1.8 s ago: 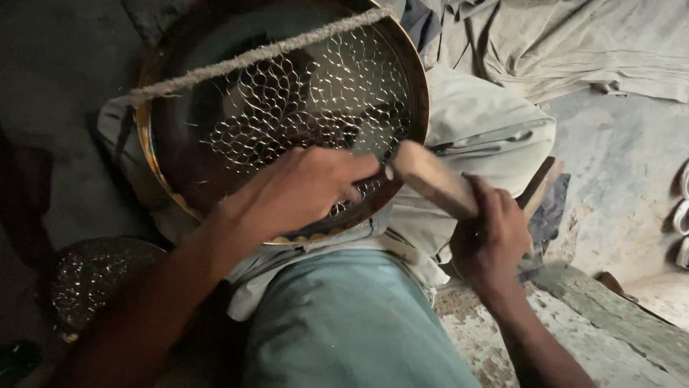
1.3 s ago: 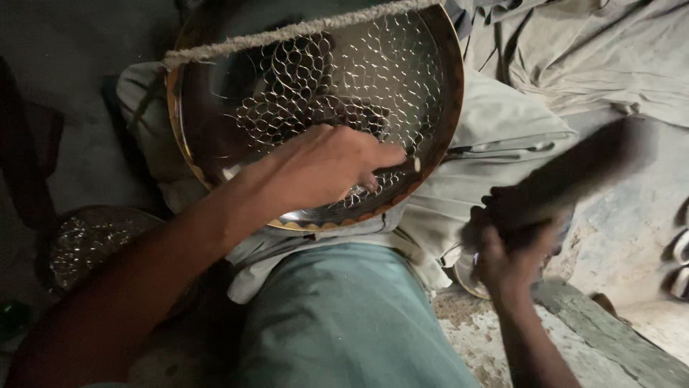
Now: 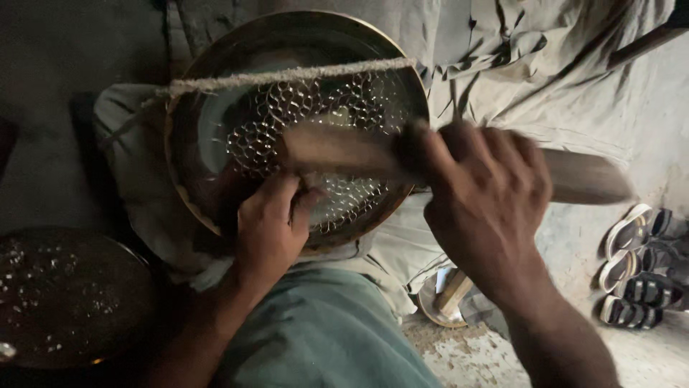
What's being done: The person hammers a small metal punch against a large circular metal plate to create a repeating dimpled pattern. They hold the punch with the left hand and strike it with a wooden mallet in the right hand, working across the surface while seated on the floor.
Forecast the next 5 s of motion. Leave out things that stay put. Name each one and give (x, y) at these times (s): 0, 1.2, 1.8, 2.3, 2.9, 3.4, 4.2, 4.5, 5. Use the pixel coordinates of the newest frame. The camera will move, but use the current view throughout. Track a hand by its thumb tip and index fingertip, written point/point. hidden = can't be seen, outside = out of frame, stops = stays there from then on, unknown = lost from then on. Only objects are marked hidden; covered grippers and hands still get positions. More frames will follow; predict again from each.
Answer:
wooden mallet stick: (452, 162) (369, 140) (475, 216) (414, 158) (425, 159) (379, 159) (459, 214) (461, 203) (376, 253)
small metal punch: (306, 181) (304, 186) (368, 196) (324, 178) (288, 176) (283, 206) (363, 193) (291, 179) (138, 230)
left hand: (316, 188)/(307, 180) (319, 197)/(306, 183) (351, 190)/(359, 191) (329, 198)/(326, 177) (315, 180)/(293, 181) (309, 193)/(288, 188) (342, 194)/(360, 185) (299, 193)/(298, 173) (158, 220)/(135, 215)
right hand: (441, 161)/(415, 126) (456, 169)/(434, 120) (453, 229)/(470, 208) (447, 186)/(434, 150) (465, 164)/(453, 125) (408, 151)/(396, 108) (432, 229)/(451, 211) (434, 225)/(458, 207) (421, 192)/(433, 173)

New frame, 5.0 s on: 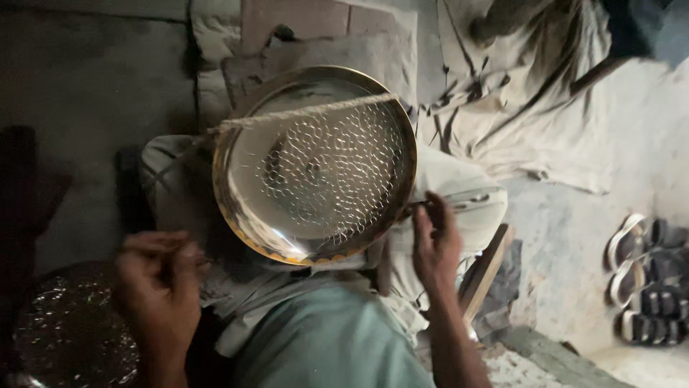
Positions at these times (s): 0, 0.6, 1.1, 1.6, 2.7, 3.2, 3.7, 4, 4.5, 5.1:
wooden mallet stick: (384, 269) (384, 269) (384, 269) (419, 241) (432, 166) (511, 207) (434, 235) (629, 133) (517, 171) (405, 146)
small metal punch: (172, 257) (242, 231) (209, 240) (197, 241) (215, 223) (204, 225) (204, 224) (200, 237) (279, 209) (289, 217)
left hand: (189, 247)/(170, 244) (267, 239)/(252, 238) (231, 244)/(221, 236) (221, 241)/(208, 230) (240, 232)/(227, 234) (233, 233)/(220, 236) (231, 232)/(217, 231) (227, 237)/(211, 232) (300, 212)/(283, 205) (314, 219)/(286, 214)
right hand: (419, 212)/(428, 195) (377, 213)/(439, 176) (460, 185)/(461, 179) (411, 214)/(417, 200) (452, 224)/(455, 183) (495, 226)/(473, 160) (449, 263)/(423, 222) (588, 198)/(651, 179) (495, 211)/(529, 168) (447, 157)/(432, 121)

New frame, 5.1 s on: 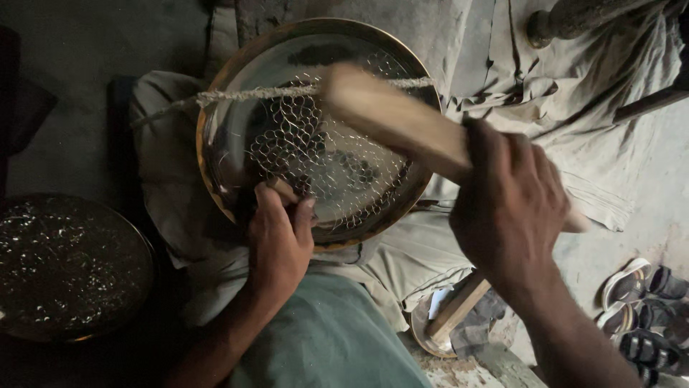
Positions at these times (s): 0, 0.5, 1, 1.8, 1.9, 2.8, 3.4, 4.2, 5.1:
wooden mallet stick: (441, 145) (354, 154) (400, 138) (442, 260) (412, 266) (477, 237) (422, 196) (374, 194) (422, 204)
small metal punch: (286, 192) (289, 200) (316, 194) (370, 240) (368, 247) (361, 219) (337, 208) (303, 215) (319, 215)
left hand: (313, 200)/(284, 188) (314, 204)/(286, 200) (332, 210)/(316, 184) (351, 242)/(364, 235) (356, 244)/(369, 245) (346, 225)/(357, 214) (330, 222)/(335, 202) (321, 221)/(307, 218) (335, 225)/(321, 212)
right hand: (478, 163)/(472, 119) (389, 146)/(364, 113) (454, 165)/(425, 125) (413, 281)/(438, 260) (412, 283)/(439, 266) (433, 264)/(460, 241) (439, 224)/(434, 195) (426, 202)/(404, 171) (440, 207)/(410, 176)

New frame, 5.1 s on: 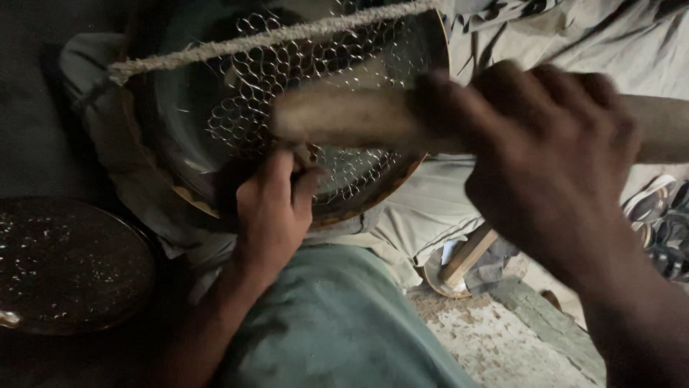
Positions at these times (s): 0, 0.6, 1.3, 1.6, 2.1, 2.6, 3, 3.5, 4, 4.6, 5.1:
wooden mallet stick: (452, 121) (453, 183) (483, 199) (449, 195) (508, 160) (487, 164) (479, 120) (276, 127) (425, 86) (496, 157) (464, 137)
small metal punch: (303, 160) (363, 163) (381, 171) (377, 180) (357, 153) (339, 153) (262, 165) (262, 162) (304, 144) (364, 149) (349, 142)
left hand: (326, 171)/(305, 155) (353, 176)/(360, 163) (342, 172)/(382, 159) (355, 176)/(386, 167) (350, 174)/(353, 150) (342, 169)/(340, 143) (293, 169)/(267, 160) (292, 169)/(261, 153) (322, 157)/(304, 132) (337, 155)/(359, 141) (330, 155)/(348, 138)
right hand: (477, 124)/(428, 80) (471, 210)/(483, 165) (458, 223)/(495, 194) (451, 215)/(481, 188) (471, 210)/(491, 165) (468, 208)/(494, 164) (440, 198)/(494, 135) (398, 169)/(350, 74) (510, 137)/(457, 64) (491, 208)/(518, 160) (473, 176)/(486, 131)

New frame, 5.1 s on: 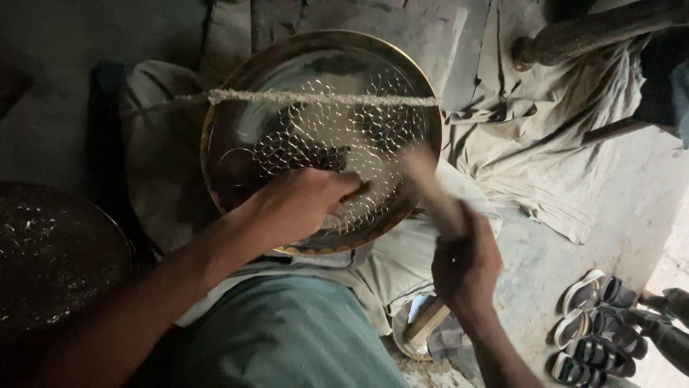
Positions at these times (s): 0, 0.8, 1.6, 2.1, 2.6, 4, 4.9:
wooden mallet stick: (441, 205) (357, 165) (472, 239) (431, 240) (422, 211) (471, 209) (440, 202)
small metal punch: (353, 192) (289, 193) (352, 202) (366, 219) (341, 191) (134, 173) hidden
left hand: (336, 200)/(353, 189) (309, 203)/(297, 193) (325, 201)/(365, 184) (338, 211)/(364, 208) (331, 202)/(345, 182) (165, 173)/(132, 168) outside
right hand: (445, 237)/(458, 203) (421, 190)/(387, 140) (436, 270)/(459, 252) (419, 269)/(446, 249) (439, 231)/(441, 203) (434, 232)/(453, 226) (419, 222)/(440, 211)

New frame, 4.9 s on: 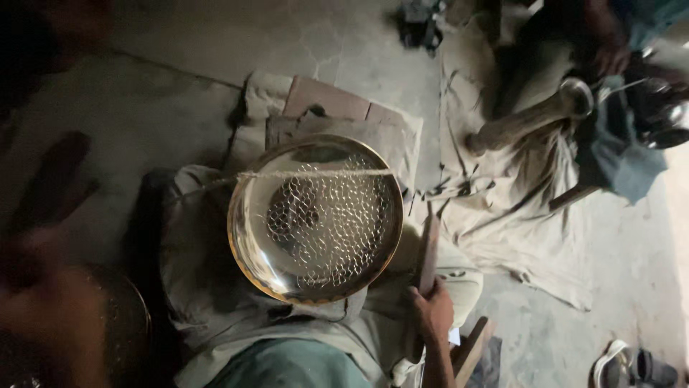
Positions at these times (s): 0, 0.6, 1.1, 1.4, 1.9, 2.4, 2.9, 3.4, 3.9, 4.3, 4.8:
wooden mallet stick: (426, 269) (428, 279) (512, 309) (493, 317) (479, 295) (472, 295) (433, 208) (370, 194) (333, 198) (325, 187) (415, 217)
small metal punch: hidden hidden (243, 248) (238, 253) (168, 271) (290, 224) (307, 214) (292, 228) (287, 263) (284, 235) (327, 230)
large dimpled brass plate: (315, 219) (315, 219) (317, 194) (315, 194) (313, 183) stops
left hand: (65, 222)/(59, 237) (224, 262)/(218, 257) (249, 247)/(250, 240) (242, 253)/(243, 243) (184, 265)/(181, 256) (304, 234)/(293, 211) (317, 231)/(310, 213) (308, 236)/(297, 230) (304, 248)/(289, 255) (308, 238)/(285, 230) (319, 230)/(328, 225)
right hand: (410, 289)/(428, 278) (412, 279)/(432, 276) (480, 310)/(489, 305) (458, 306)/(468, 309) (453, 289)/(459, 289) (451, 288)/(462, 287) (424, 230)/(443, 204) (393, 197)/(380, 179) (368, 183)/(356, 169) (363, 183)/(342, 157) (439, 218)/(422, 206)

